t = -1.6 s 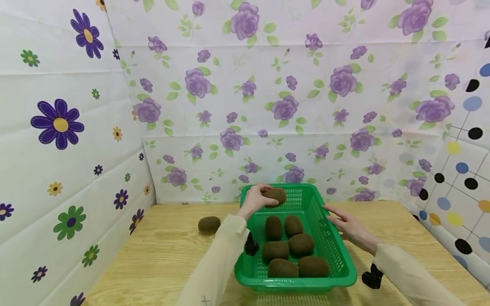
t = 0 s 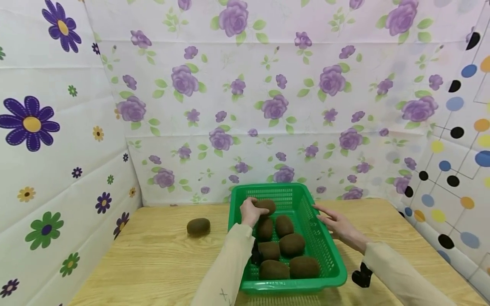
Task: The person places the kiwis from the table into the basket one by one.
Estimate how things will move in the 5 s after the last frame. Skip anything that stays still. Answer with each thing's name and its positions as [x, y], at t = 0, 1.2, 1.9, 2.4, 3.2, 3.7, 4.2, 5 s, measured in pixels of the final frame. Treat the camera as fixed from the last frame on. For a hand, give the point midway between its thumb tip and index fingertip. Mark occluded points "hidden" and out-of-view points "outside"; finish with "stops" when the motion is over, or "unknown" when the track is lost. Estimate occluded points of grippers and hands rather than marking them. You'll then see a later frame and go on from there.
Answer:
left hand: [259, 203] [256, 211] [259, 196] [257, 187] [233, 186] [216, 191] [200, 203] [193, 219]

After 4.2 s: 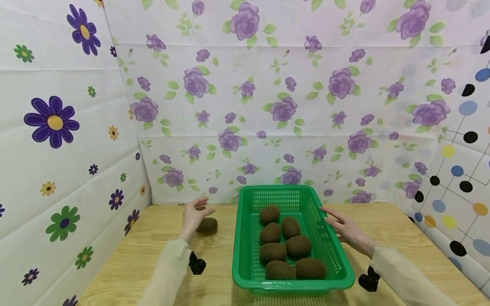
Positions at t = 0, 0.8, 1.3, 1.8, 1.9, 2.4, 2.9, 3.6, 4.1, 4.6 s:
brown kiwi: [207, 225] [207, 225] [205, 226] [206, 227] [206, 227] [212, 210] [225, 198] [263, 197] [289, 202] [298, 231]
left hand: [208, 202] [201, 218] [202, 220] [204, 224] [204, 223] [209, 207] [220, 195] [256, 194] [282, 198] [291, 227]

